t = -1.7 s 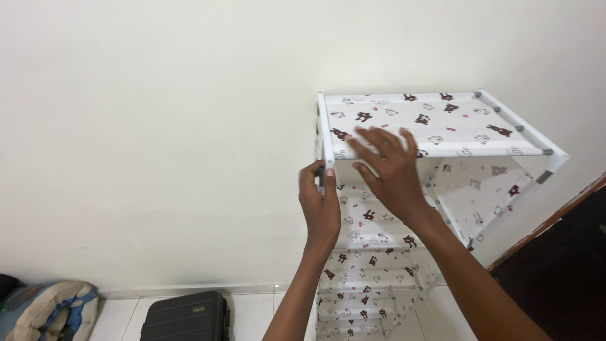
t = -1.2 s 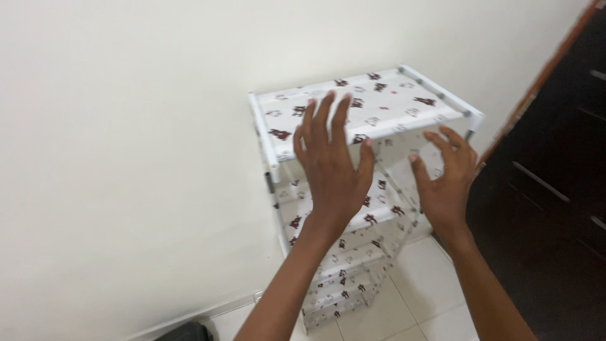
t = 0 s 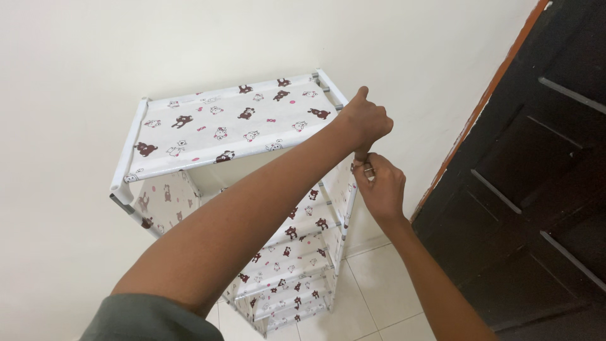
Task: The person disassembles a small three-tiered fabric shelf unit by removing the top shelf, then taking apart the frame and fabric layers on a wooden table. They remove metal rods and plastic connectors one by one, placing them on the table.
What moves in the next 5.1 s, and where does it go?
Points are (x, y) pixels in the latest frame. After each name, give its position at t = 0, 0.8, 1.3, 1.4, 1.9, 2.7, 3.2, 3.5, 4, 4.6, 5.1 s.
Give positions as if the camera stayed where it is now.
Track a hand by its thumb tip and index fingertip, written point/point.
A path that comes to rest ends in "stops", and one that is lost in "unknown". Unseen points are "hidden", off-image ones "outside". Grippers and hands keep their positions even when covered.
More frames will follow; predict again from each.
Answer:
bear-print fabric shelf panel: (227, 125) (232, 125) (233, 125) (231, 124) (237, 126) (248, 137) (227, 132) (202, 145) (200, 144) (199, 145) (191, 136)
white plastic connector with two rods: (131, 144) (131, 144) (131, 144) (131, 144) (131, 144) (131, 144) (123, 155) (102, 161) (98, 156) (99, 156) (96, 152)
white plastic connector bar: (333, 92) (339, 89) (339, 86) (338, 86) (339, 88) (353, 105) (343, 115) (323, 129) (315, 134) stops
left hand: (351, 159)/(365, 135) (360, 162)/(368, 146) (368, 164)/(369, 146) (367, 164)/(369, 145) (372, 153)/(379, 131) (325, 64)/(322, 58) (324, 67)/(312, 76) (310, 88)/(305, 82) (305, 88)/(303, 84) (303, 91)/(302, 86) (307, 96)/(298, 86)
right hand: (357, 162)/(360, 163) (361, 165)/(364, 170) (362, 164)/(365, 169) (361, 164)/(366, 171) (361, 165)/(366, 173) (402, 129)/(379, 138) (326, 92)/(325, 82) (307, 101)/(304, 102) (312, 104)/(309, 103) (303, 104)/(302, 99) (302, 102)/(298, 96)

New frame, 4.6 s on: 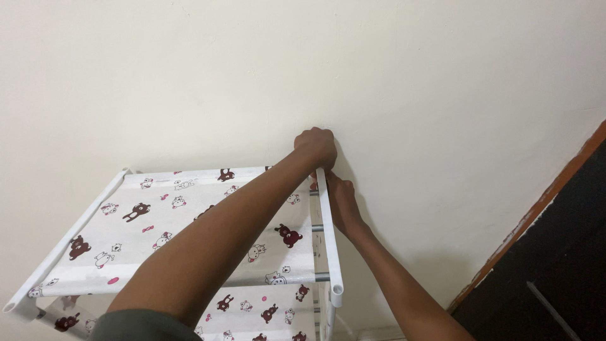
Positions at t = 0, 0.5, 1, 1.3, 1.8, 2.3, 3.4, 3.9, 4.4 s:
bear-print fabric shelf panel: (185, 227) (176, 217) (181, 218) (181, 215) (180, 216) (179, 210) (232, 245) (243, 214) (227, 223)
white plastic connector with two rods: (74, 232) (68, 231) (74, 225) (78, 218) (79, 220) (76, 222) (77, 232) (98, 225) (79, 234)
white plastic connector bar: (328, 223) (326, 220) (329, 218) (328, 216) (322, 219) (317, 220) (327, 225) (341, 199) (352, 216)
left hand: (322, 169)/(322, 160) (324, 177)/(317, 160) (329, 167)/(319, 164) (330, 170)/(319, 166) (331, 174)/(324, 157) (315, 174)/(315, 167) (319, 172)/(317, 167) (337, 136)/(323, 139) (241, 150)/(245, 140)
right hand: (318, 186)/(318, 179) (317, 184)/(314, 175) (324, 179)/(322, 176) (325, 182)/(321, 177) (327, 176)/(326, 181) (325, 181)/(323, 183) (324, 190)/(323, 188) (331, 174)/(331, 176) (334, 148)/(333, 138)

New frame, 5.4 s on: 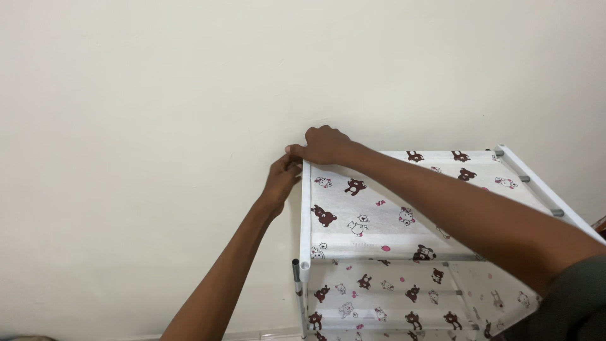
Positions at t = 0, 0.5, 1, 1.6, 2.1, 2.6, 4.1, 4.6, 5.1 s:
bear-print fabric shelf panel: (417, 208) (410, 228) (440, 194) (455, 192) (403, 205) (422, 180) hidden hidden hidden
white plastic connector with two rods: (306, 208) (299, 201) (309, 195) (312, 187) (304, 185) (288, 174) hidden hidden hidden
white plastic connector bar: (547, 191) (539, 213) (552, 191) (568, 207) (520, 221) (569, 186) hidden hidden hidden
left hand: (301, 165)/(307, 158) (302, 158)/(311, 151) (310, 147)/(319, 140) (305, 138)/(318, 144) (327, 157)/(333, 146) (306, 141)/(318, 132) unknown
right hand: (289, 151)/(315, 150) (298, 148)/(316, 158) (306, 140)/(322, 145) (311, 113)/(334, 125) (350, 114)/(375, 96) (566, 213)/(578, 197) unknown

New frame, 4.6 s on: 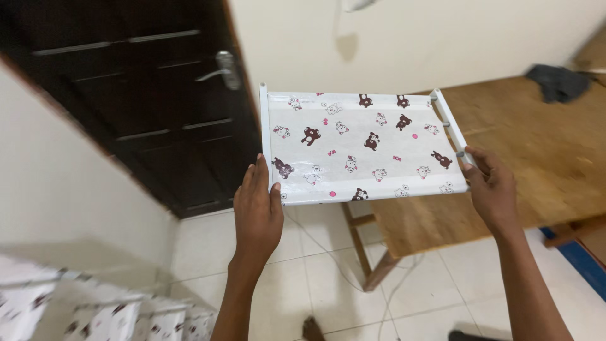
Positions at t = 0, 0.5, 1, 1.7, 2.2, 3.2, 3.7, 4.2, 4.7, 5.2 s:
bear-print fabric shelf panel: (360, 145) (441, 140) (461, 158) (443, 165) (452, 161) (479, 142) (477, 150) (470, 157) (442, 171) (462, 165)
white plastic connector with two rods: (266, 142) (469, 58) outside (515, 99) (513, 102) (588, 61) (562, 74) (501, 86) (483, 81) (479, 96)
white plastic connector bar: (453, 131) (538, 140) (546, 150) (514, 143) (546, 124) (546, 124) (546, 124) (546, 124) (510, 131) (533, 139)
left hand: (275, 186)/(259, 158) (369, 152)/(362, 129) (410, 175)/(398, 155) (402, 189)/(391, 175) (411, 192)/(400, 193) (445, 175)/(438, 181) (430, 174)/(426, 186) (399, 169)/(385, 169) (385, 172)/(372, 165) (387, 185)/(378, 170)
right hand: (467, 165)/(467, 149) (540, 178)/(548, 168) (536, 183)/(535, 180) (501, 174)/(502, 168) (491, 162)/(498, 146) (450, 172)/(443, 152) (447, 176)/(434, 160) (430, 167)/(427, 150) (497, 158)/(502, 145) (530, 161)/(530, 161)

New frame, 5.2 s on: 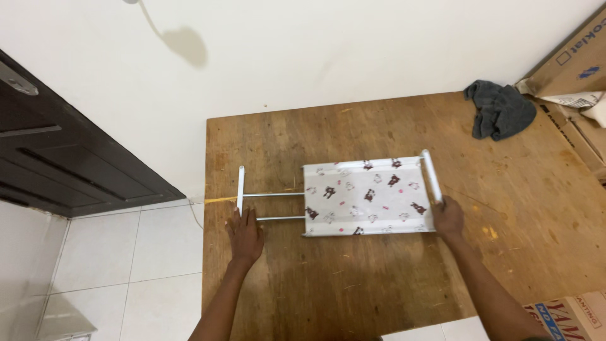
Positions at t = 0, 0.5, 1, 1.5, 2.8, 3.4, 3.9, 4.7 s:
bear-print fabric shelf panel: (365, 196) (367, 198) (297, 204) (183, 190) (422, 154) (440, 138) (441, 127) (436, 117)
white plastic connector with two rods: (240, 204) (251, 242) (251, 242) (251, 242) (251, 242) (251, 242) (251, 242) (315, 169)
white plastic connector bar: (434, 182) (439, 178) (443, 189) (439, 201) (400, 250) stops
silver metal rod: hidden hidden (382, 161) (369, 169) (361, 186) stops
silver metal rod: hidden hidden (390, 239) (373, 249) (373, 259) stops
left hand: (260, 229)/(253, 210) (305, 199)/(306, 202) (232, 205)/(233, 206) (110, 184)/(113, 172) (349, 143)/(343, 135) (379, 185)/(376, 170) (381, 186)/(378, 172) (356, 207)/(347, 188)
right hand: (436, 201)/(438, 199) (445, 199)/(446, 193) (449, 206)/(450, 202) (443, 217)/(444, 213) (470, 163)/(469, 145) (471, 162)/(477, 151) (443, 178)/(444, 165) (433, 161)/(435, 152)

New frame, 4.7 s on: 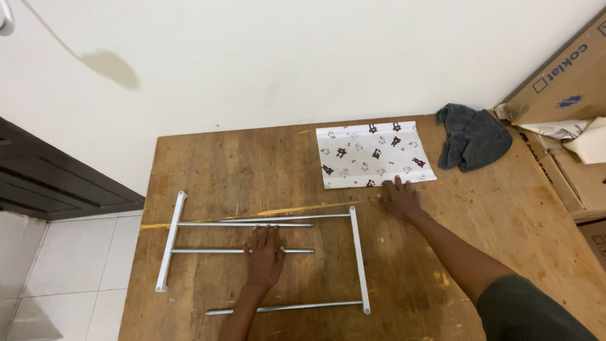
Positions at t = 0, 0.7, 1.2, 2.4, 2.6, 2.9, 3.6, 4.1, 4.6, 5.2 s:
bear-print fabric shelf panel: (373, 154) (373, 154) (357, 172) stops
white plastic connector with two rods: (171, 240) (170, 234) (154, 263) stops
white plastic connector bar: (360, 259) (360, 259) (358, 267) (364, 272) (369, 251) (353, 231) (343, 213) (291, 245) (310, 209) (321, 157)
silver metal rod: (284, 218) (284, 218) (275, 233) (193, 251) (209, 257) (261, 272) (211, 286) (182, 269) (207, 233) (232, 168)
silver metal rod: (284, 307) (284, 307) (284, 307) (271, 309) (276, 294) (247, 290) (212, 291) (187, 269) (210, 235) (235, 173)
left hand: (281, 249)/(274, 227) (260, 256)/(246, 235) (258, 258)/(252, 238) (297, 234)/(287, 233) (313, 271)/(306, 254) (341, 287)/(339, 276) (313, 270)/(301, 269) (274, 259)/(276, 253) (226, 235)/(232, 228) (198, 181)/(202, 170)
right hand: (379, 196)/(385, 184) (376, 196)/(384, 178) (347, 252)/(356, 245) (360, 235)/(356, 229) (367, 216)/(363, 204) (347, 197)/(342, 188) (345, 228)/(339, 223) (279, 256)/(281, 266) (291, 222)/(293, 232) (305, 160)/(305, 161)

